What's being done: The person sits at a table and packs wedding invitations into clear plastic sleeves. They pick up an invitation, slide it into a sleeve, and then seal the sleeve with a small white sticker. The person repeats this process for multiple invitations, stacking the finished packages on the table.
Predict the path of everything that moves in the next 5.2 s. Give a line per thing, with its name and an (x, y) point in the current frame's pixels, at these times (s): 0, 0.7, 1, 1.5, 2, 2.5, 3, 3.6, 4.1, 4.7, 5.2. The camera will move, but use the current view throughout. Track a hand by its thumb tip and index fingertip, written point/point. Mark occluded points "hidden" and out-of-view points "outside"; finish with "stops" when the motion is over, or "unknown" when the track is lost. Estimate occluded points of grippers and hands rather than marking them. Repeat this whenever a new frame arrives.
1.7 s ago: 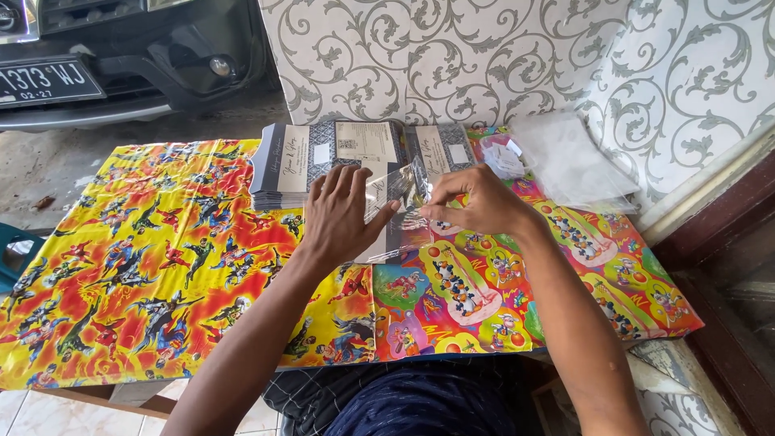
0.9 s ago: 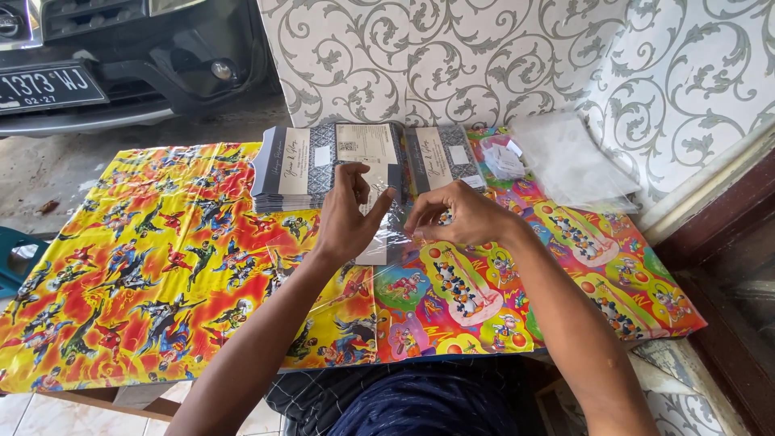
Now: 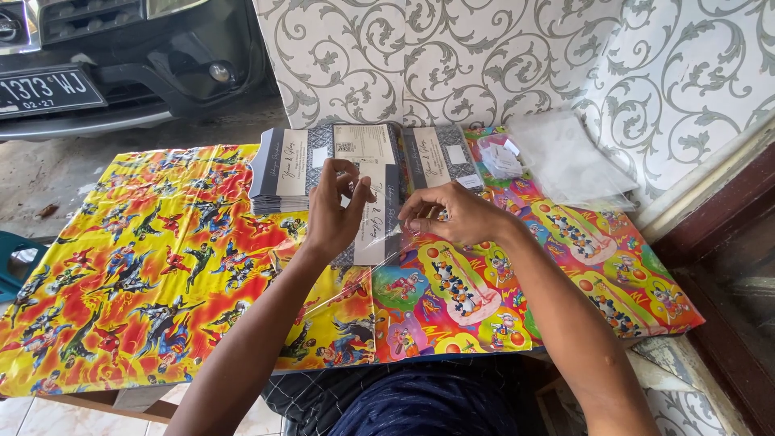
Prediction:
clear plastic sleeve: (339, 246) (341, 250) (343, 252) (346, 252) (346, 252) (350, 254) (347, 255) (356, 252) (385, 245) stops
left hand: (364, 181)/(358, 173) (350, 178)/(367, 168) (359, 175)/(367, 168) (351, 179)/(359, 161) (338, 184)/(353, 160) (331, 182)/(348, 156) (326, 179)/(340, 154) (336, 183)/(346, 153) (353, 191)/(361, 174) (356, 186)/(360, 176) (355, 184)/(357, 180)
right hand: (409, 222)/(401, 220) (410, 212)/(402, 215) (410, 207)/(400, 211) (416, 195)/(398, 198) (403, 200)/(390, 197) (404, 187)/(396, 187) (394, 212)/(393, 189) (399, 190)/(398, 182) (417, 190)/(414, 177) (418, 186)/(417, 179) (418, 182)/(416, 184)

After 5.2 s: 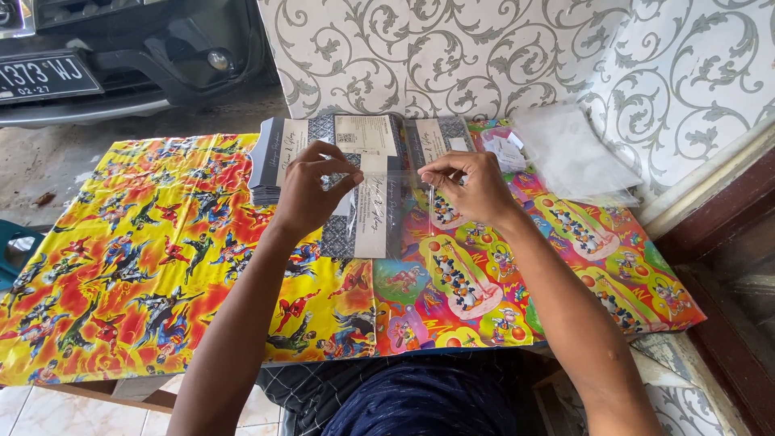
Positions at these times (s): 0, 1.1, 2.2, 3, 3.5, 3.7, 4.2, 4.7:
clear plastic sleeve: (389, 235) (382, 215) (315, 215) (321, 215) (320, 217) (318, 218) (322, 220) (327, 225)
navy and cream wedding invitation: (361, 206) (361, 206) (361, 206) (361, 206) (358, 204) (378, 179) (437, 144) (433, 168)
left hand: (357, 176)/(360, 171) (358, 169)/(349, 137) (347, 164)/(346, 136) (339, 173)/(350, 157) (348, 170)/(350, 158) (341, 172)/(351, 157) (337, 175)/(355, 160) (346, 180)/(361, 165)
right hand: (421, 174)/(420, 176) (427, 171)/(426, 170) (377, 212)/(378, 209) (385, 201)/(384, 209) (385, 227)/(391, 190) (408, 197)/(418, 161) (482, 140)/(467, 119) (475, 147)/(454, 130)

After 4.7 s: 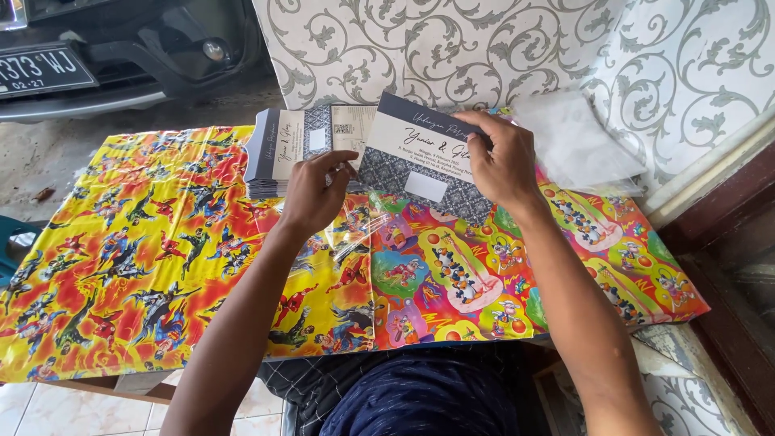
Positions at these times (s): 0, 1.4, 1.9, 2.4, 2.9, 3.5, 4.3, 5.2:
navy and cream wedding invitation: (431, 159) (428, 189) (427, 194) (427, 195) (428, 189) (431, 189) (427, 196) (432, 203)
left hand: (342, 173)/(357, 156) (342, 174)/(359, 147) (340, 169)/(356, 144) (339, 169)/(356, 148) (340, 168)/(356, 145) (347, 164)/(357, 145) (347, 167)/(365, 157) (355, 175)/(368, 168)
right hand: (474, 137)/(452, 119) (455, 155)/(430, 144) (454, 160)/(429, 154) (453, 160)/(430, 157) (452, 155)/(438, 153) (450, 152)/(438, 149) (445, 160)/(432, 154) (444, 166)/(431, 161)

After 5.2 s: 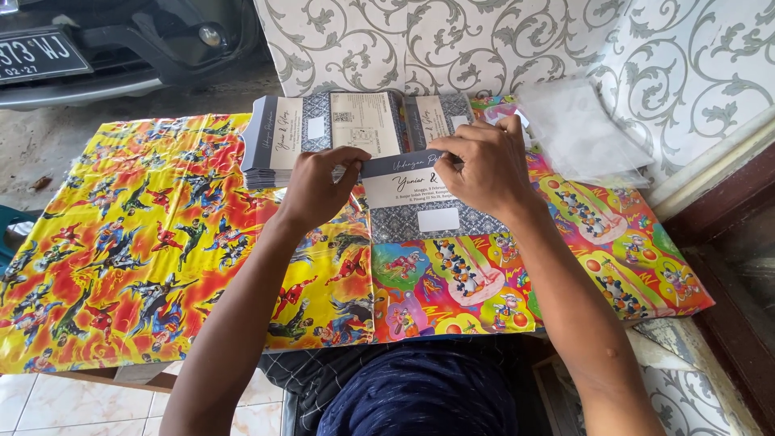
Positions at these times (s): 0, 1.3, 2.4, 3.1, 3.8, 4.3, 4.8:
clear plastic sleeve: (315, 216) (316, 215) (328, 196) (332, 195) (319, 190) (325, 189) (326, 192)
left hand: (355, 165)/(368, 158) (371, 178)/(376, 155) (394, 239)/(378, 144) (399, 241)/(382, 149) (397, 218)/(367, 135) (392, 240)/(378, 140) (392, 240)/(383, 147)
right hand: (446, 156)/(433, 150) (443, 158)/(429, 153) (456, 142)/(441, 139) stops

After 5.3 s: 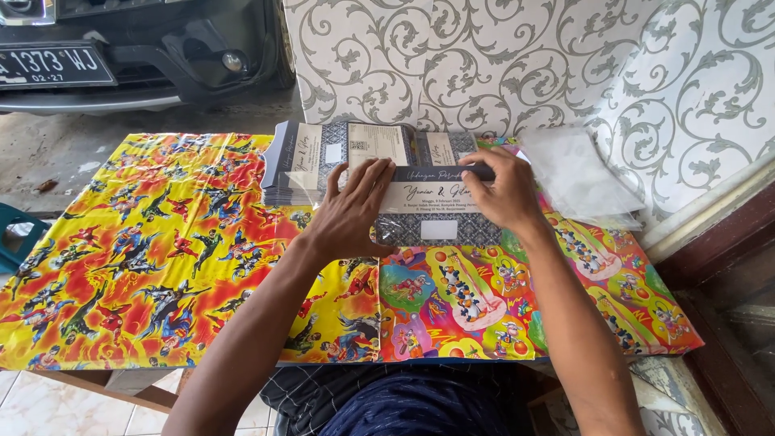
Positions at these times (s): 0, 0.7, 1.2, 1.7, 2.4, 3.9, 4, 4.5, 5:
clear plastic sleeve: (339, 208) (332, 206) (336, 211) (342, 212) (346, 215) (356, 216) (357, 216) (362, 218) (366, 218)
navy and cream wedding invitation: (437, 205) (422, 191) (409, 196) (397, 201) (389, 203) (382, 208) (379, 209) (374, 212) (370, 216)
left hand: (399, 253)/(393, 167) (392, 244)/(380, 159) (396, 250)/(387, 164) (399, 252)/(394, 166) (406, 255)/(397, 164) (402, 253)/(398, 167) (404, 253)/(400, 168) (408, 256)/(407, 170) (410, 257)/(410, 175)
right hand: (468, 174)/(462, 168) (484, 167)/(487, 147) (469, 173)/(470, 150) (457, 178)/(458, 153) (447, 189)/(445, 151) (451, 183)/(444, 173) (451, 185)/(443, 175) (449, 190)/(438, 181) (444, 194)/(434, 186)

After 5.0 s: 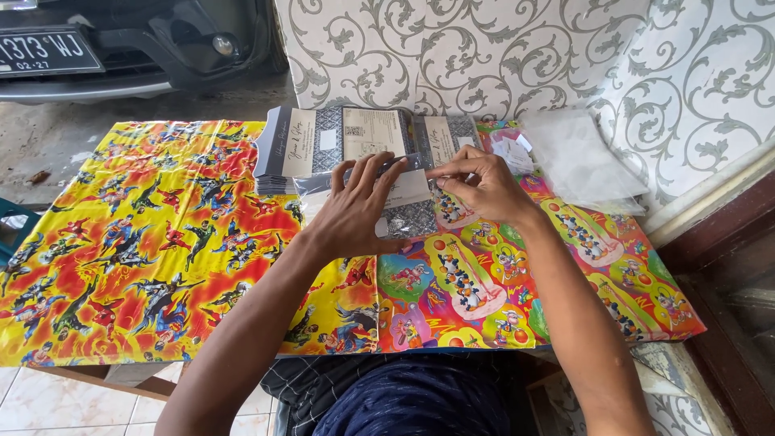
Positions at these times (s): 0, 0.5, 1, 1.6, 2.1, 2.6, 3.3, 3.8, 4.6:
clear plastic sleeve: (362, 207) (361, 209) (344, 216) (352, 224) stops
navy and cream wedding invitation: (366, 205) (361, 208) (342, 216) (352, 224) stops
small white sticker label: (523, 143) (523, 143) (523, 143) (524, 149) (523, 150) (507, 128) (424, 181) (413, 196) (401, 207)
left hand: (407, 246)/(407, 161) (406, 249)/(406, 161) (397, 222)/(384, 153) (398, 226)/(389, 171) (402, 228)/(393, 173) (395, 213)/(391, 178) (390, 203)/(384, 199) (386, 194)/(379, 193) (387, 194)/(381, 194)
right hand: (442, 181)/(432, 172) (436, 186)/(427, 178) (465, 158)/(457, 156) (519, 157)/(523, 158) (515, 158)/(518, 158) (511, 131)/(515, 117) (431, 184)/(429, 174) (426, 191)/(422, 187) (417, 200)/(420, 184)

